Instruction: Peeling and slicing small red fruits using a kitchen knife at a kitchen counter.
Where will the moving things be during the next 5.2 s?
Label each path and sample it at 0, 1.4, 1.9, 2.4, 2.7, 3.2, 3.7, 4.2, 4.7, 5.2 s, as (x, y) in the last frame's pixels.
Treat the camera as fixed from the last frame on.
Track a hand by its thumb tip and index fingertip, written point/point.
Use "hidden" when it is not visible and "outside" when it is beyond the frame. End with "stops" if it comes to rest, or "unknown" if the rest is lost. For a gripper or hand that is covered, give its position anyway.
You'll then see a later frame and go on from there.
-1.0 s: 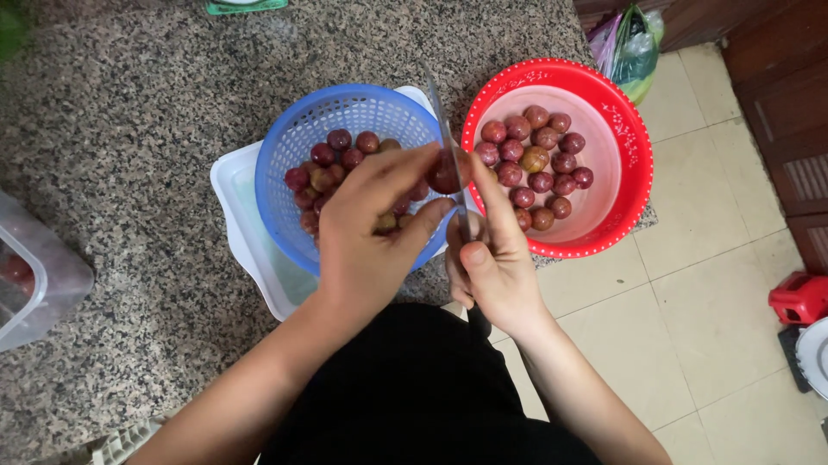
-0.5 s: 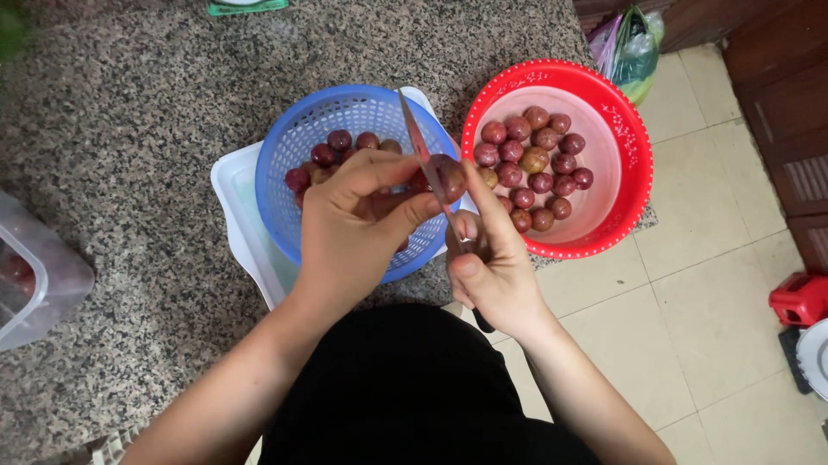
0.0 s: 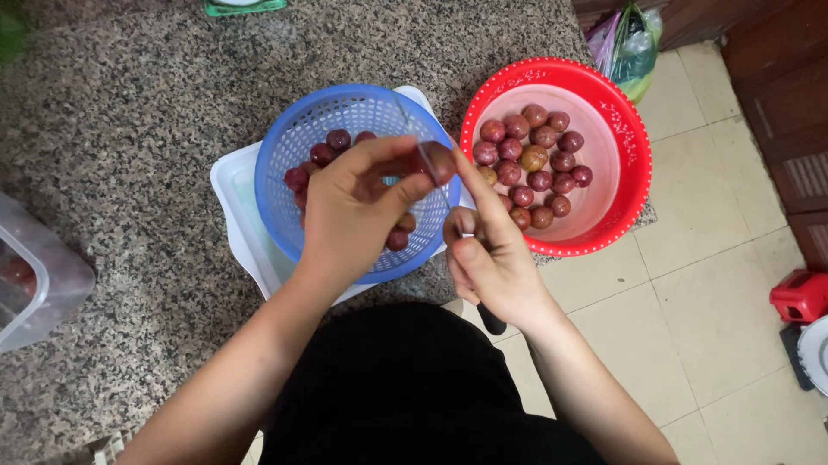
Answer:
kitchen knife with black handle: (450, 213) (437, 213) (442, 211) (444, 207) (446, 207) (455, 207) (451, 209) (459, 205) (460, 200) (604, 209)
small red plum: (433, 164) (430, 163) (439, 168) (438, 170) (440, 172) (445, 172) (446, 171) (443, 174) (456, 170) (465, 167)
left hand: (425, 182)/(416, 144) (401, 164)/(423, 182) (417, 177)/(433, 176) (431, 193)/(425, 161) (437, 198)/(420, 155) (438, 198)/(425, 151) (422, 183)/(436, 172) (436, 198)/(426, 162) (428, 193)/(429, 169) (454, 173)/(458, 162)
right hand: (457, 241)/(464, 161) (443, 253)/(462, 160) (447, 255)/(465, 161) (457, 245)/(462, 160) (461, 248)/(466, 161) (474, 252)/(465, 158) (468, 253)/(475, 161) (474, 236)/(464, 156) (493, 193)/(456, 210) (650, 174)/(569, 186)

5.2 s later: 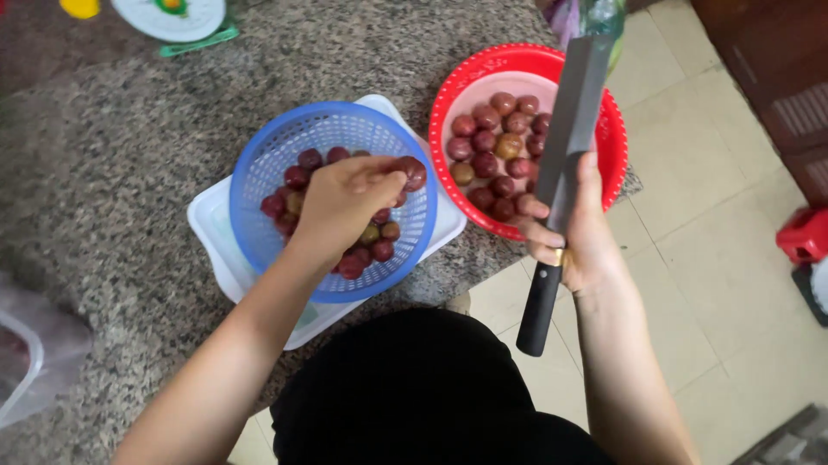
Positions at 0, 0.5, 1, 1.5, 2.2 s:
kitchen knife with black handle: (558, 194) (641, 213) (601, 198) (468, 182) (476, 212)
small red plum: (409, 173) (461, 163) (508, 153) hidden hidden
left hand: (401, 180)/(406, 167) (507, 173)/(503, 156) (421, 131)/(414, 117) (301, 196)/(300, 183) (348, 195)/(353, 166)
right hand: (596, 152)/(521, 175) (700, 177)/(609, 184) (650, 162)/(568, 179) (486, 152)/(450, 187) (491, 176)/(466, 218)

